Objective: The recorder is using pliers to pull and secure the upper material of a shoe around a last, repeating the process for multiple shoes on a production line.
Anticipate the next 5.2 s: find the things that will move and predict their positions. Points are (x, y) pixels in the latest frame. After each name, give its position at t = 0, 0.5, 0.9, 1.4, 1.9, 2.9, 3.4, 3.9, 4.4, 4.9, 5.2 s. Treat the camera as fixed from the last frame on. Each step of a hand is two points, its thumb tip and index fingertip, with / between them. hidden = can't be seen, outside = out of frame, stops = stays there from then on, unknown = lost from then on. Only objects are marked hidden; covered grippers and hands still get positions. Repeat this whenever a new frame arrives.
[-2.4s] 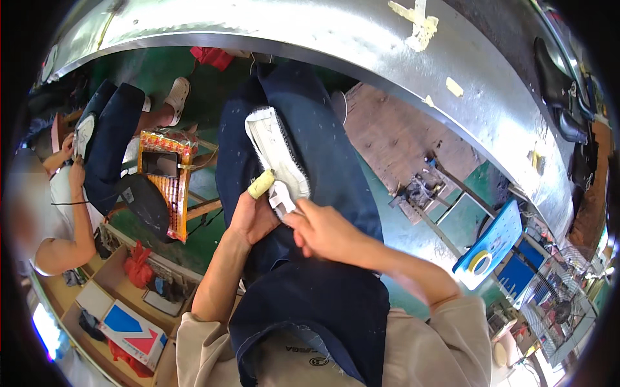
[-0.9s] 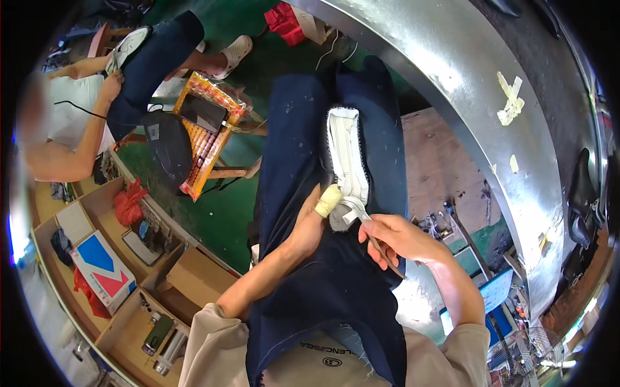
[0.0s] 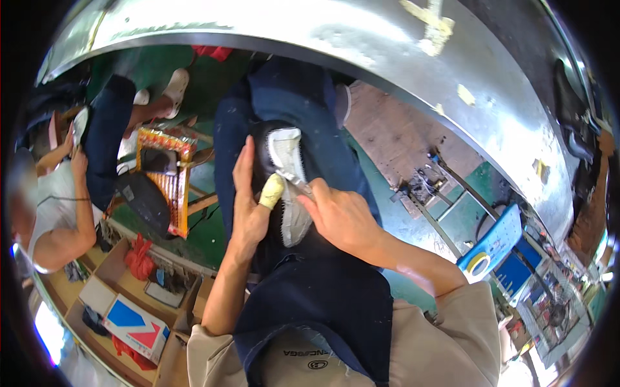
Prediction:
black ankle boot on a green last: (284, 184) (287, 185) (278, 182) (301, 186) (285, 215) (285, 172) (280, 167) (274, 144) (267, 193) (475, 30) (541, 54)
metal lasting pliers: (302, 188) (278, 159) (354, 80) (419, 29) stops
left hand: (277, 181)/(248, 141) (282, 179)/(249, 141) (284, 176)/(241, 141) (317, 266)/(235, 171) (300, 238)/(242, 204) (263, 175)/(291, 167) (231, 149)/(283, 143) (229, 126)/(275, 123) (228, 161)/(259, 152) (220, 123)/(220, 82) (190, 96)/(179, 71)
right hand: (300, 200)/(318, 197) (289, 176)/(304, 169) (351, 104)/(368, 92) (316, 115)/(260, 131) (291, 160)/(260, 185) (286, 264)/(301, 249) (353, 149)/(334, 152) (346, 150)/(327, 145) (254, 182)/(245, 164) (505, 89)/(487, 68) (538, 57)/(552, 71)

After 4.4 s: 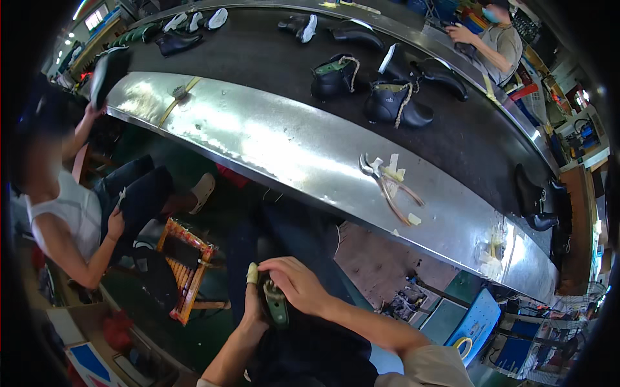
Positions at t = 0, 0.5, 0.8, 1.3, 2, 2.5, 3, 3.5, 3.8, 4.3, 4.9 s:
black ankle boot on a green last: (274, 298) (421, 168) (486, 155) (491, 165) stops
metal lasting pliers: (386, 184) (386, 184) (386, 184) (386, 184) (386, 184) (386, 184) (386, 184) (386, 184) (386, 184) (378, 164) (317, 285)
black ankle boot on a green last: (356, 35) (356, 35) (356, 35) (356, 35) (353, 31) (276, 263) (284, 282) (290, 281) (295, 279) (289, 280) (290, 280)
left hand: (247, 268)/(272, 266) (266, 231)/(265, 206) (242, 209)/(235, 188) (241, 122)/(236, 102) (248, 119)/(241, 99) (254, 224)/(276, 222) (265, 257)/(283, 256) (277, 257)/(277, 262) (277, 255)/(277, 259) (258, 241)/(268, 223) (284, 267)/(277, 243)
right hand: (273, 280)/(267, 267) (439, 202)/(433, 192) (484, 159)/(499, 163) (406, 70)/(409, 62) (371, 37)/(377, 50) (253, 192)/(269, 188) (292, 301)/(291, 288) (309, 300)/(299, 296) (327, 345)/(335, 334) (388, 179)/(389, 162) (314, 276)/(303, 282)

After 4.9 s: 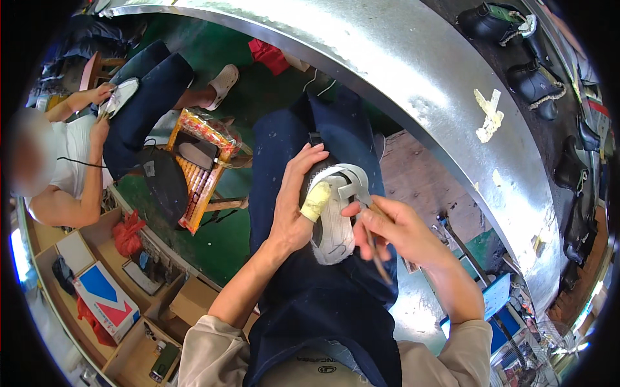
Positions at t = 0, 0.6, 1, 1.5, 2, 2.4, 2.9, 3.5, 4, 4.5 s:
metal lasting pliers: (366, 224) (353, 201) (345, 202) (382, 202) (408, 190) (361, 230) (344, 202) (363, 206) (344, 212) (357, 216)
black ankle boot on a green last: (332, 208) (333, 212) (329, 217) (331, 216) (334, 194) (343, 189) (343, 186) (347, 191) (337, 188) (330, 187)
left hand: (328, 190)/(323, 154) (324, 184)/(324, 159) (325, 172)/(331, 154) (333, 203)/(339, 174) (303, 165)/(328, 159) (310, 171)/(324, 150) (315, 176)/(325, 153) (321, 182)/(328, 154) (311, 188)/(317, 161) (319, 187)/(311, 167)
right hand: (366, 211)/(347, 213) (348, 215)/(358, 206) (347, 231)/(358, 221) (373, 215)/(372, 218) (393, 207)/(391, 190) (358, 230)/(359, 232) (348, 220)/(360, 217) (386, 222)/(388, 213) (350, 222)/(361, 218) (356, 229)/(365, 226)

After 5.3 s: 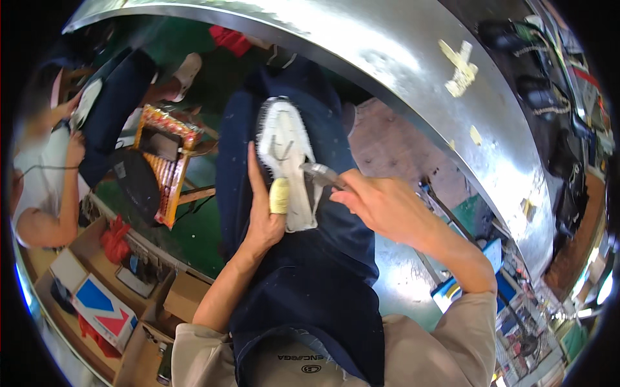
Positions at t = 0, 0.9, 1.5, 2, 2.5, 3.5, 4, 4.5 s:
metal lasting pliers: (327, 178) (309, 169) (291, 153) (338, 128) (375, 151) (303, 197) (303, 197) (323, 183)
black ankle boot on a green last: (287, 164) (296, 168) (299, 168) (283, 163) (325, 155) (298, 166) (293, 162) (309, 174)
left hand: (286, 182)/(252, 144) (268, 158)/(271, 129) (304, 165)/(275, 129) (283, 148)/(277, 127) (317, 209)/(293, 159) (278, 189)/(288, 169) (279, 184)/(294, 177) (301, 212)/(273, 171)
right hand: (334, 202)/(347, 190) (317, 188)/(325, 185) (307, 163)/(318, 147) (332, 147)/(338, 149) (369, 158)/(365, 161) (311, 207)/(323, 197) (302, 215)/(313, 209) (332, 200)/(343, 193)

